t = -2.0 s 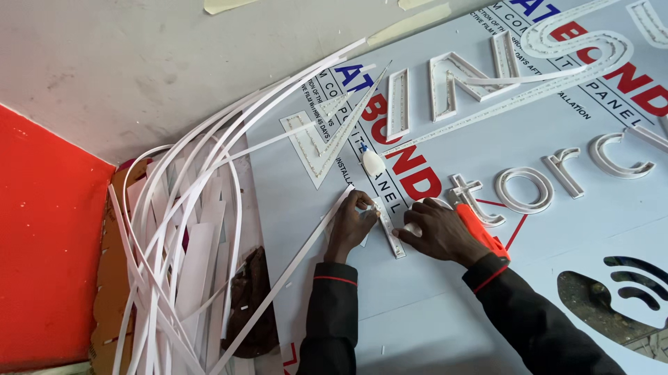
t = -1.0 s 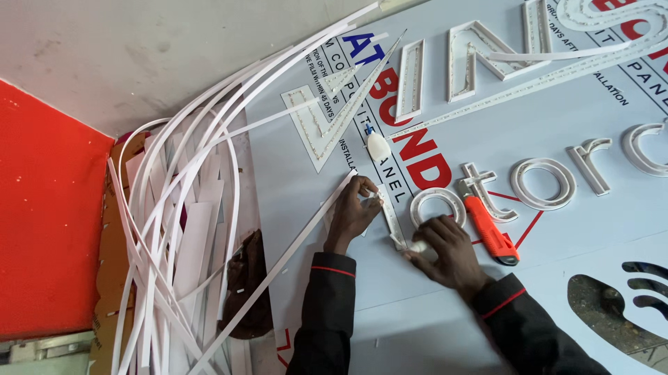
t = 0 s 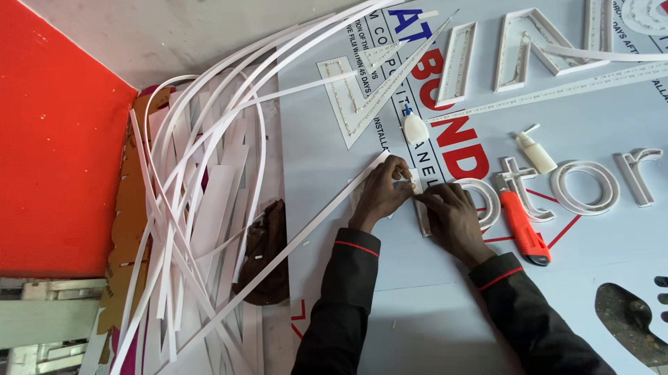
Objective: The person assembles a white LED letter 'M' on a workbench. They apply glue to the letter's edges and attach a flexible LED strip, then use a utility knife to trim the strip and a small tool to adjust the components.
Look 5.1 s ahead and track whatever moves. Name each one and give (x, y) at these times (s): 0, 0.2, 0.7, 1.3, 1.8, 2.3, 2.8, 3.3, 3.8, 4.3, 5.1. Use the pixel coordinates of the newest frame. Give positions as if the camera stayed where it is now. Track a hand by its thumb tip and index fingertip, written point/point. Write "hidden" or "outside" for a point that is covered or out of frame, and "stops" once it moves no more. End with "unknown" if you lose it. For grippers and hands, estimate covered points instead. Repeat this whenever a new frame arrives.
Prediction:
white glue bottle with blue nozzle: (415, 128) (415, 128) (415, 128) (415, 128) (415, 128) (415, 128) (415, 128) (415, 128) (415, 128) (411, 129) (458, 160)
long white flexible strip: (285, 253) (285, 252) (283, 256) (278, 262) (291, 314) (303, 318) (304, 315) (306, 313) (312, 307) (320, 302) (403, 189)
left hand: (410, 188)/(406, 173) (410, 188)/(406, 175) (403, 175)/(402, 168) (369, 177)/(369, 171) (392, 204)/(395, 198) (400, 203)/(402, 191) (398, 204)/(404, 194) stops
right hand: (431, 205)/(418, 198) (429, 209)/(416, 201) (427, 207)/(415, 203) (425, 211)/(416, 205) (423, 210)/(416, 204) (421, 210)/(417, 202) (420, 210)/(416, 201) (422, 210)/(417, 203) (422, 207)/(418, 201) (400, 143)/(403, 117) (458, 148)/(457, 151)

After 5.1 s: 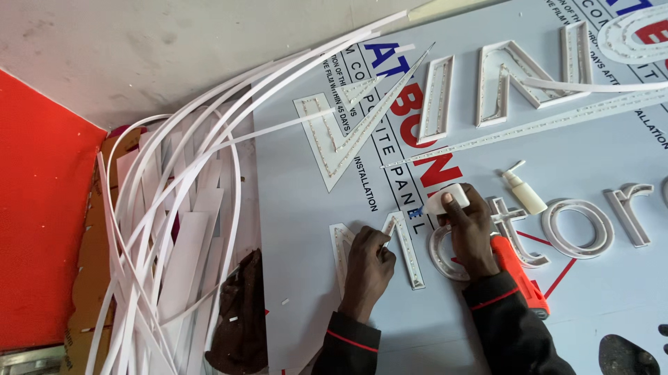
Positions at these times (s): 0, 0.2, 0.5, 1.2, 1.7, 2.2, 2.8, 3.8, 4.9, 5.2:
white glue bottle with blue nozzle: (444, 201) (440, 201) (441, 204) (440, 203) (439, 203) (421, 177) (398, 195) (451, 159) (446, 182) (446, 182)
small cream spray bottle with long nozzle: (525, 194) (525, 194) (525, 194) (525, 194) (525, 194) (525, 194) (525, 194) (525, 194) (496, 206) (432, 235)
right hand: (442, 191)/(442, 192) (435, 195)/(436, 194) (437, 198)/(440, 194) (438, 199)/(439, 194) (441, 198)/(440, 194) (409, 170)/(417, 179) (383, 198)/(391, 192) (431, 168)/(451, 145) (498, 213)/(482, 200) (419, 229)/(427, 234)

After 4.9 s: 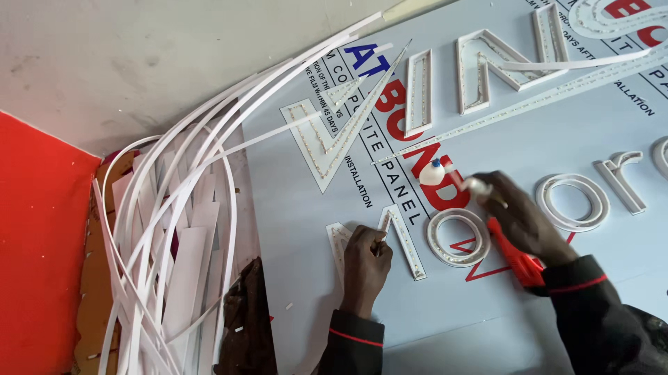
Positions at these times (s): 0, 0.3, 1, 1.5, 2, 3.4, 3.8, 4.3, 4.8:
small cream spray bottle with long nozzle: (481, 190) (423, 225) (424, 214) (446, 277) stops
long white flexible strip: (383, 228) (384, 230) (383, 230) (383, 227) (383, 226) outside outside (305, 374) (307, 358)
left hand: (380, 247)/(386, 239) (380, 246)/(383, 239) (381, 247)/(383, 239) (381, 246)/(383, 237) (381, 246)/(383, 236) (382, 246)/(383, 237) (380, 245)/(383, 235) (378, 248)/(383, 236) (370, 268)/(372, 259)
right hand: (484, 197)/(467, 186) (409, 221)/(419, 226) (409, 210)/(421, 214) (402, 219)/(393, 217) (397, 216)/(383, 218) (426, 245)/(410, 237) (436, 191)/(450, 158) (420, 171)/(430, 155) (411, 180)/(425, 163)

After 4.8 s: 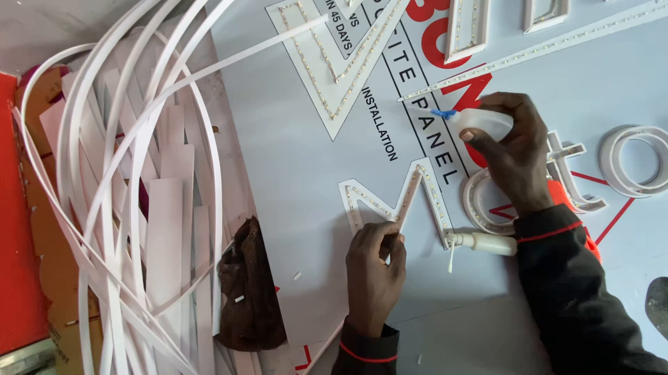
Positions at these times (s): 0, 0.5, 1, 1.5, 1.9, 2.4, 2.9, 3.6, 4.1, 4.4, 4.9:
white glue bottle with blue nozzle: (478, 124) (433, 182) (413, 194) (409, 202) (408, 202) (422, 183) (430, 175) (476, 115) (467, 116) stops
small cream spray bottle with long nozzle: (485, 244) (485, 244) (485, 244) (485, 244) (485, 244) (485, 244) (485, 244) (485, 244) (485, 244) (478, 241) (461, 208)
long white flexible strip: (326, 347) (323, 342) (321, 341) (321, 343) (323, 341) (328, 346) (328, 347) (329, 355) outside outside (320, 369)
left hand: (396, 240)/(400, 230) (395, 245)/(392, 243) (396, 247)/(389, 230) (398, 249)/(393, 235) (398, 249)/(393, 237) (396, 249)/(391, 236) (396, 249)/(392, 239) (393, 245)/(400, 237) (397, 243)/(395, 234) (397, 244)/(392, 233) (395, 240)/(392, 230)
right hand: (464, 131)/(485, 106) (408, 195)/(415, 179) (392, 204)/(407, 195) (390, 214)/(398, 201) (389, 214)/(397, 202) (400, 190)/(418, 175) (406, 183)/(423, 167) (462, 124)/(472, 103) (492, 148)/(511, 107) (481, 269)/(477, 233) (447, 230)/(442, 197)

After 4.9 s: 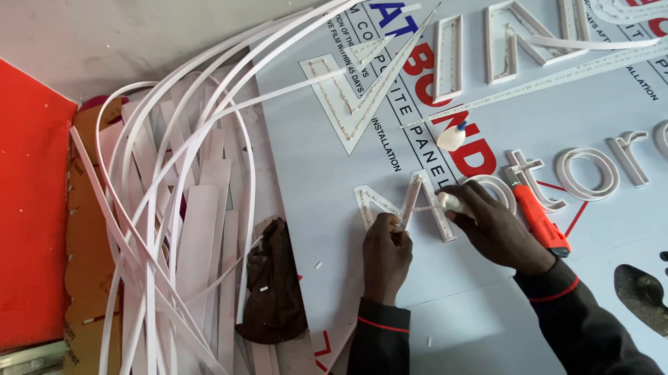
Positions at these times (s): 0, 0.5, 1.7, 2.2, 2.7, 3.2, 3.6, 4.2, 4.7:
small cream spray bottle with long nozzle: (454, 204) (419, 190) (432, 169) (475, 187) (489, 252) (538, 276) (594, 263) stops
orange utility knife: (539, 217) (539, 217) (539, 217) (539, 217) (539, 217) (539, 217) (531, 210) (450, 246) (464, 244)
long white flexible strip: (339, 351) (337, 352) (342, 345) (340, 350) (327, 374) outside outside outside outside
left hand: (403, 234)/(400, 225) (399, 236)/(398, 222) (404, 235)/(400, 222) (403, 233)/(404, 218) (405, 231)/(410, 217) (404, 231)/(407, 217) (404, 232)/(409, 216) (401, 231)/(406, 212) (403, 235)/(394, 207)
right hand: (446, 214)/(440, 189) (399, 193)/(421, 196) (415, 174)/(434, 171) (466, 182)/(472, 187) (454, 247)/(461, 239) (470, 239)/(468, 241) (526, 226)/(535, 203) (466, 271)/(450, 229) (468, 258)/(454, 234)

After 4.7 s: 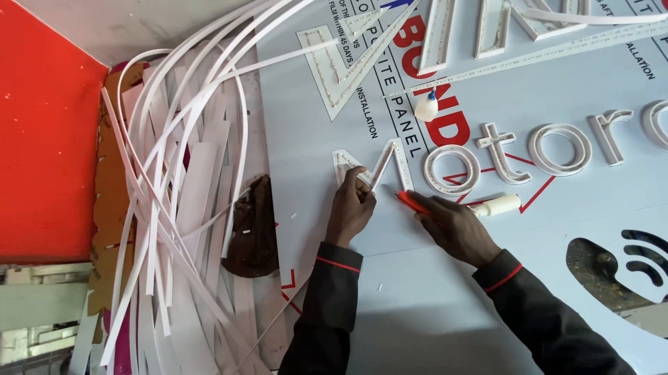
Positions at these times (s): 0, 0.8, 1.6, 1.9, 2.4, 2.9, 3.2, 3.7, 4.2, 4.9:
orange utility knife: (420, 206) (403, 206) (401, 204) (426, 207) (438, 196) (495, 154) (522, 142) (506, 108) (499, 104) (499, 104)
long white flexible strip: (277, 317) (283, 305) (283, 308) (276, 312) (272, 319) (260, 283) (263, 281) (262, 229) (273, 195) (312, 152)
left hand: (369, 196)/(364, 171) (368, 198)/(365, 173) (368, 196)/(365, 175) (344, 189)/(348, 178) (347, 198)/(349, 185) (357, 212)/(363, 202) (351, 213)/(357, 205) (369, 153)/(380, 149) (381, 138)/(391, 136) (388, 134)/(392, 134)
right hand: (417, 217)/(408, 195) (409, 216)/(396, 199) (409, 215)/(395, 200) (421, 218)/(417, 187) (435, 206)/(438, 186) (483, 169)/(509, 134) (510, 159)/(535, 131) (488, 125)/(516, 94) (432, 128)/(442, 86) (424, 117)/(420, 107)

